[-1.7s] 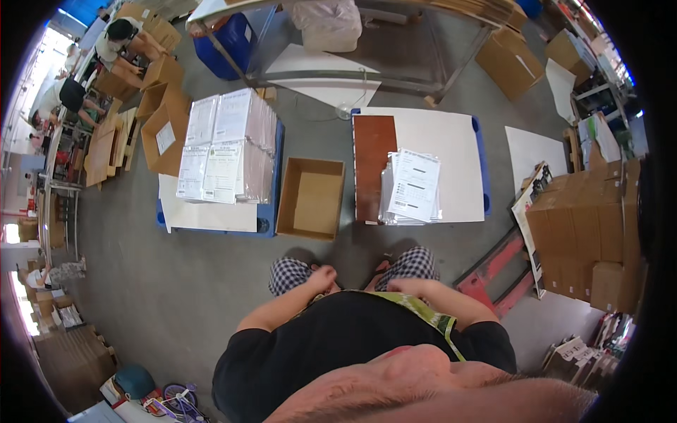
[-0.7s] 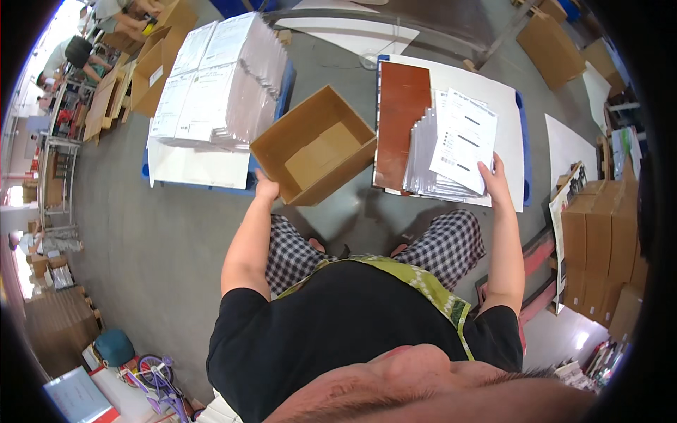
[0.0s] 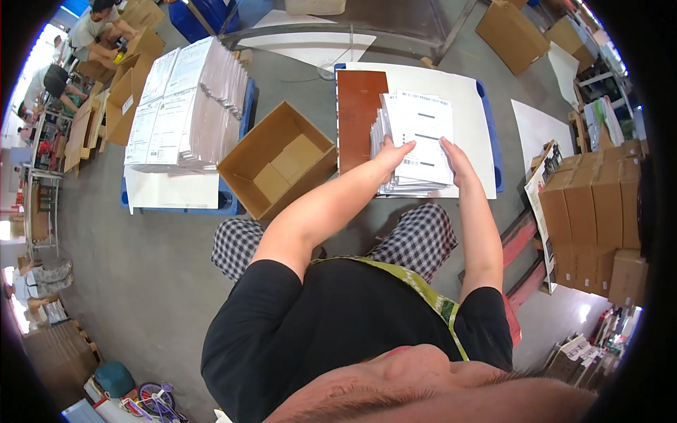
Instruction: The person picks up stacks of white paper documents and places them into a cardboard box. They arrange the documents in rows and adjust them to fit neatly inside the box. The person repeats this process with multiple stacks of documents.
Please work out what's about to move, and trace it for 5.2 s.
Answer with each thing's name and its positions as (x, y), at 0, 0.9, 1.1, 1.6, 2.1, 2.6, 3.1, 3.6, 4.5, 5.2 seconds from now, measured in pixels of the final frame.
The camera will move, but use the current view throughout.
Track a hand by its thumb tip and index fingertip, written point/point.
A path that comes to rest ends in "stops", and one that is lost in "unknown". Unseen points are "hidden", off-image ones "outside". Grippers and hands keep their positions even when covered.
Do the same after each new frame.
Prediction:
open brown cardboard box: (278, 162) (278, 162) (278, 162) (278, 162) (278, 162) (278, 162) (278, 162) (278, 162) (269, 168) (296, 205)
stack of wrapped white documents: (420, 139) (458, 140) (442, 154) (442, 121) (439, 124) (434, 120) (436, 118) (440, 131) (299, 162) (266, 212)
left hand: (409, 144)/(393, 138) (422, 172)/(403, 115) (409, 173)/(396, 118) (414, 147)/(398, 93) (423, 152)/(392, 103) (417, 152)/(394, 100) (421, 148)/(395, 87) (416, 158)/(396, 105) (248, 179)/(226, 180) (256, 240)/(249, 223)
right hand: (440, 139)/(435, 144) (462, 162)/(466, 137) (448, 165)/(457, 141) (450, 153)/(450, 128) (448, 158)/(446, 139) (439, 157)/(440, 139) (447, 156)/(468, 117) (434, 166)/(436, 158) (315, 161)/(311, 153) (281, 207)/(281, 189)

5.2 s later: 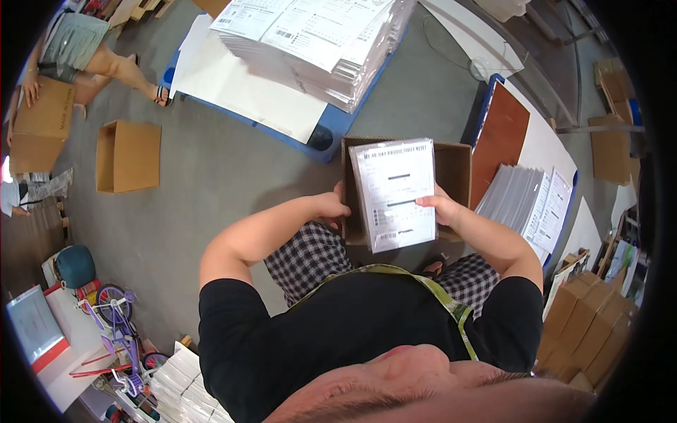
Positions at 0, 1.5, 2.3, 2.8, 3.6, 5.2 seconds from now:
stack of wrapped white documents: (395, 195) (372, 188) (388, 177) stops
stack of wrapped white documents: (546, 215) (546, 215) (546, 215) (534, 213) (572, 239) (549, 227)
left hand: (349, 211)/(340, 181) (348, 215)/(347, 214) (431, 168)/(431, 134) (532, 211)/(513, 191) (541, 241)/(566, 207) (522, 228)/(537, 188)
right hand: (420, 202)/(410, 171) (383, 189)/(382, 184) (552, 199)/(565, 179) (538, 218)/(531, 215) (550, 257)/(567, 238) (530, 243)/(539, 228)

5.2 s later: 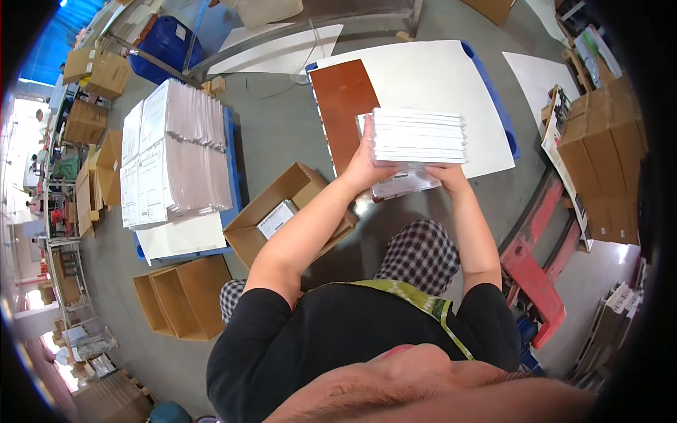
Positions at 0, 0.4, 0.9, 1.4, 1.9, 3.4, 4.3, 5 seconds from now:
open brown cardboard box: (288, 215) (288, 215) (288, 215) (306, 218) (301, 229) (281, 226) stops
stack of wrapped white documents: (418, 140) (419, 127) (286, 235) (285, 236) (284, 239) (275, 233) stops
stack of wrapped white documents: hidden hidden (389, 151) (389, 151) (389, 151) (392, 148) (414, 154) (418, 160)
left hand: (392, 172)/(372, 126) (398, 165)/(363, 119) (278, 238)/(277, 225) (268, 261)/(242, 247) (268, 265)/(240, 248) (383, 154)/(378, 146) (399, 188)/(368, 139) (396, 180)/(372, 134)
right hand: (425, 171)/(425, 146) (427, 159)/(429, 153) (301, 217)/(307, 210) (292, 227)/(297, 222) (287, 230)/(291, 229) (410, 146)/(414, 136) (421, 177)/(421, 161) (425, 166)/(438, 139)

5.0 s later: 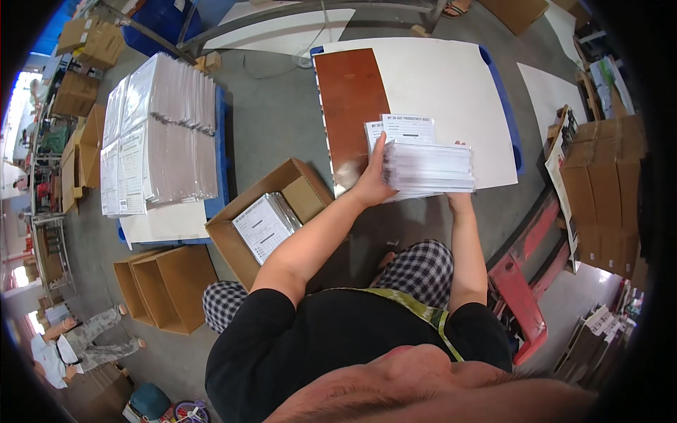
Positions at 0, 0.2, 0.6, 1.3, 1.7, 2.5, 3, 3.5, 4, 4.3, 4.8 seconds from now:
open brown cardboard box: (270, 220) (270, 220) (270, 220) (270, 220) (270, 220) (270, 220) (270, 220) (281, 221) stops
stack of wrapped white documents: (428, 169) (410, 148) (435, 152) (432, 148) (434, 147) (424, 137) (297, 219) (275, 236) (293, 217) (307, 209) (308, 208)
left hand: (402, 187)/(381, 135) (394, 182)/(376, 129) (414, 177)/(391, 128) (414, 175)/(389, 123) (418, 177)/(390, 124) (402, 167)/(379, 126) (272, 220)/(286, 211) (254, 241)/(270, 237) (276, 219)/(285, 214) (294, 212)/(297, 206) (297, 212)/(294, 208)
right hand: (434, 176)/(450, 148) (430, 176)/(437, 147) (442, 174)/(443, 150) (418, 186)/(429, 126) (491, 152)/(459, 131) (436, 174)/(441, 136) (314, 219)/(317, 199) (324, 209)/(329, 183) (334, 205)/(332, 184) stops

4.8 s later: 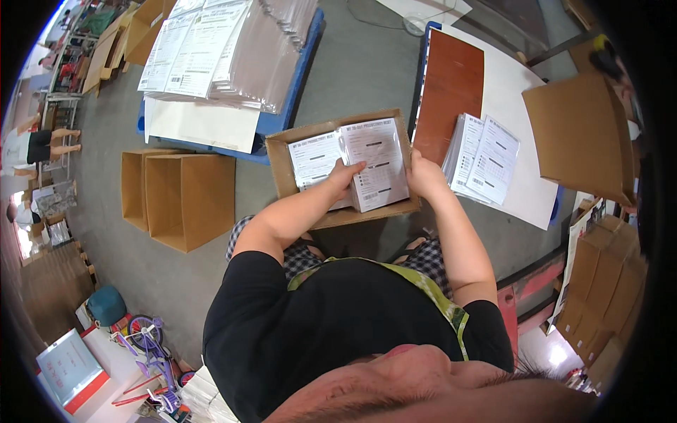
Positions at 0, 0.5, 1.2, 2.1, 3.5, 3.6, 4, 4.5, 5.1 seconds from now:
stack of wrapped white documents: (374, 164) (373, 162) (345, 169) (375, 163) (371, 161) stops
left hand: (364, 163)/(356, 158) (366, 161)/(359, 156) (325, 170)/(337, 169) (359, 161)/(363, 158) (367, 163)/(357, 160) (364, 165)/(353, 160) (365, 167)/(353, 154) (377, 180)/(376, 165) (370, 175)/(346, 160)
right hand: (412, 168)/(414, 154) (409, 167)/(414, 147) (373, 189)/(383, 175) (392, 177)/(396, 170) (373, 195)/(380, 165) (368, 200)/(370, 171) (371, 198)/(363, 174) (351, 161)/(346, 149) (377, 154)/(384, 134)

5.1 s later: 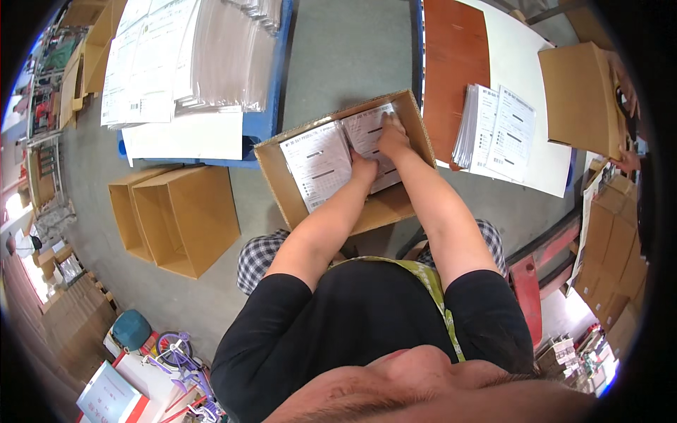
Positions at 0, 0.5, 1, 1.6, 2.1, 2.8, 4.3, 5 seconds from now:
left hand: (377, 160)/(348, 147) (373, 159)/(360, 147) (372, 147)/(355, 142) (373, 157)/(356, 146) (377, 152)/(345, 144) (367, 198)/(368, 181) (337, 174)/(353, 155) (335, 190)/(336, 185)
right hand: (383, 137)/(386, 113) (385, 146)/(381, 121) (372, 147)/(365, 134) (372, 148)/(364, 135) (372, 150)/(362, 137) (358, 150)/(351, 137) (343, 177)/(338, 160) (368, 145)/(354, 135)

